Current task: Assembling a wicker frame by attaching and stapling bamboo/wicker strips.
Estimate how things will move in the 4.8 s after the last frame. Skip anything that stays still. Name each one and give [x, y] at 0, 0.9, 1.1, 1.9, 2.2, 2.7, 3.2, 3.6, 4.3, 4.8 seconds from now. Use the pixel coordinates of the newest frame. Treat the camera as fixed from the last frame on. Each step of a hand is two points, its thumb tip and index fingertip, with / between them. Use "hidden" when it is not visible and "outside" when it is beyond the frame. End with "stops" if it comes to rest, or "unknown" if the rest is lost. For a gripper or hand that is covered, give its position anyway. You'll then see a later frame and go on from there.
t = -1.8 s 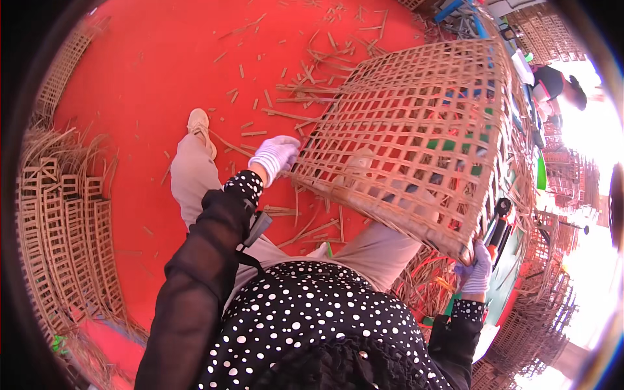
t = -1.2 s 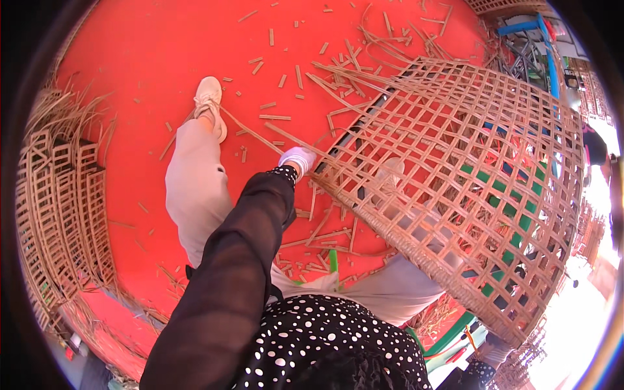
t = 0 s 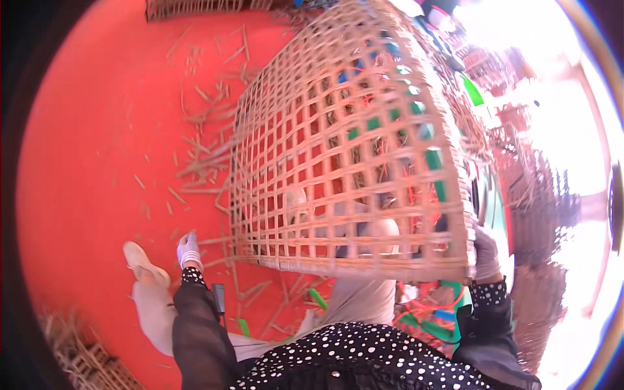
woven wicker frame: [346, 161] [397, 159] [377, 171] [227, 146] [203, 144] [200, 156] [196, 170] [195, 173] [247, 181] [215, 134]
left hand: [193, 231]/[191, 232] [367, 296]/[355, 292] [346, 289]/[329, 262] [153, 240]/[94, 189] [142, 245]/[86, 194] [189, 305]/[150, 290] [120, 334]/[73, 316] [129, 260]/[116, 248] [283, 277]/[265, 268] [194, 221]/[120, 180]
right hand: [472, 223]/[462, 221] [476, 235]/[481, 235] [484, 223]/[494, 217] [305, 289]/[299, 272] [269, 294]/[259, 263] [258, 256]/[255, 243] [241, 305]/[250, 291] [170, 187]/[198, 156] [105, 263]/[128, 170] [337, 260]/[342, 237]

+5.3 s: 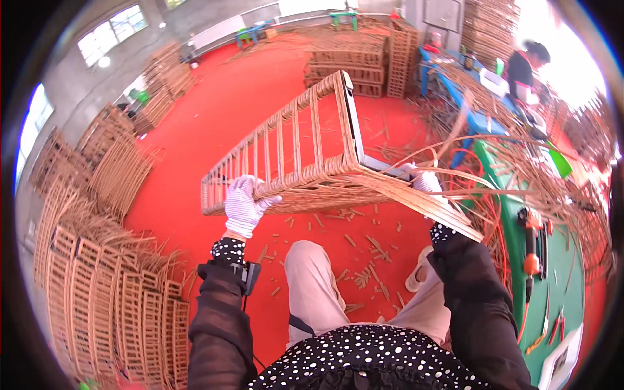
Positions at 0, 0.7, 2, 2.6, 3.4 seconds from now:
woven wicker frame: [307, 161] [332, 201] [335, 239] [335, 236] [369, 239]
left hand: [288, 197]/[263, 182] [306, 207]/[299, 192] [410, 285]/[422, 271] [426, 241]/[417, 219] [353, 238]/[360, 237]
right hand: [411, 177]/[410, 178] [301, 192]/[303, 178] [434, 266]/[461, 243] [441, 219]/[439, 219] [476, 206]/[467, 203]

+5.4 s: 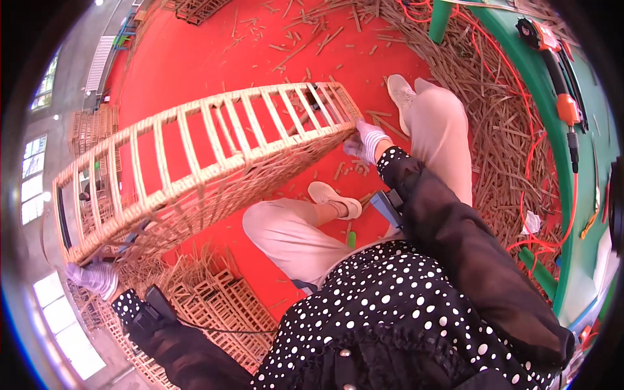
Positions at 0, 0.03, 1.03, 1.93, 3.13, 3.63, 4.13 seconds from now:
woven wicker frame: [210, 171] [210, 171] [237, 155] [307, 151] [260, 197] [260, 199] [248, 197]
left hand: [66, 262]/[74, 245] [67, 258]/[74, 242] [96, 205]/[111, 195] [358, 171]/[316, 164] [409, 162]/[363, 142] [388, 160]/[377, 131] [405, 155]/[353, 137]
right hand: [356, 119]/[351, 129] [357, 119]/[352, 130] [370, 130]/[356, 140] [389, 141]/[383, 152] [406, 134]/[403, 148] [394, 153]/[408, 116] [393, 150]/[392, 118]

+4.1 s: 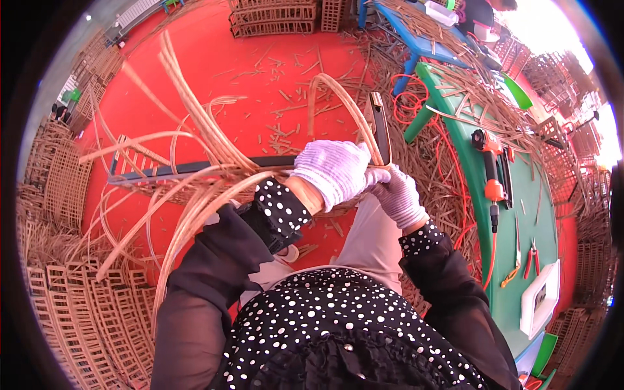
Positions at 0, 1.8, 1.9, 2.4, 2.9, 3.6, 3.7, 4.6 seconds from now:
woven wicker frame: [253, 177] [262, 193] [261, 194] [259, 197] [240, 194] [259, 178] [257, 177] [286, 179]
left hand: [383, 178]/[352, 164] [403, 193]/[371, 191] [404, 195]/[372, 193] [390, 201]/[362, 191] [374, 203]/[355, 191] [374, 181]/[379, 171] [368, 176]/[377, 173] [373, 183]/[372, 175]
right hand: [366, 185]/[373, 165] [379, 99]/[376, 106] [389, 100]/[387, 98] [384, 167]/[375, 165] [376, 180]/[375, 175] [386, 158]/[387, 157] [384, 146]/[381, 149] [374, 146]/[370, 159]

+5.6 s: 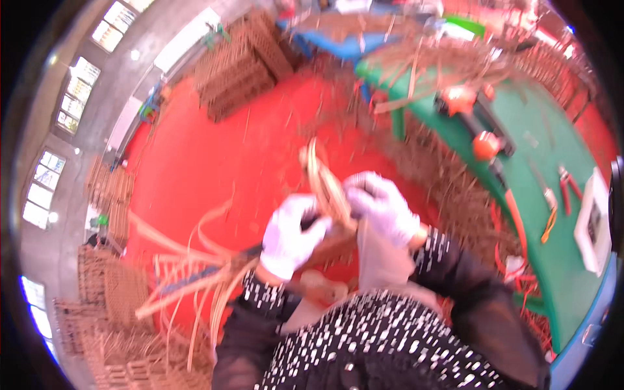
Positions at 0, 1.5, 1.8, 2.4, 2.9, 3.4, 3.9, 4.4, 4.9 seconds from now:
woven wicker frame: [258, 255] [294, 232] [266, 249] [277, 244] [273, 191] [307, 202] [309, 208] [306, 215] [304, 210]
left hand: [325, 223]/[315, 208] [312, 218]/[307, 214] [307, 228]/[300, 224] [307, 223]/[301, 220] [309, 223]/[300, 219] [305, 234]/[300, 227] [306, 231]/[303, 228] [310, 229]/[306, 228] [309, 227]/[306, 224]

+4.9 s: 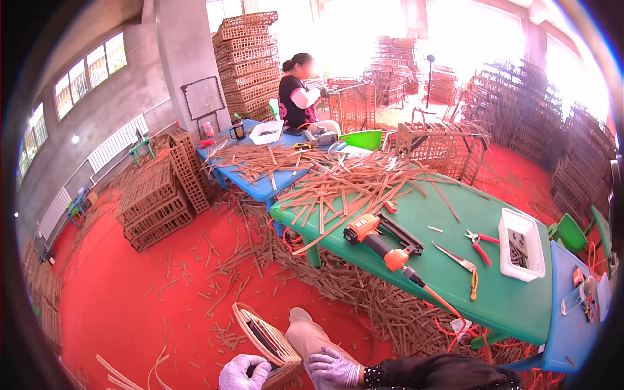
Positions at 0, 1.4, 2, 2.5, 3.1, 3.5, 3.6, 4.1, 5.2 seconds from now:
woven wicker frame: [258, 353] [257, 354] [262, 367] [266, 362] [268, 359] [271, 355] [272, 357] [262, 380] outside
red-handled cutting pliers: [480, 244] [480, 244] [480, 244] [480, 244] [481, 238] [478, 241] [477, 242] [481, 333] [298, 388]
left hand: [268, 366]/[263, 364] [281, 371]/[272, 361] [275, 358]/[265, 359] [281, 357]/[264, 356] [277, 358]/[266, 357] [275, 358]/[270, 357] [282, 358]/[269, 356] [282, 359]/[269, 359] [273, 358]/[269, 354]
right hand: [324, 379]/[313, 374] [324, 382]/[316, 377] [372, 314]/[370, 310] [452, 263]/[463, 249] [467, 248]/[471, 247] [461, 259]/[468, 245] [461, 257]/[469, 245] [430, 280]/[420, 277] [314, 388]/[315, 360]

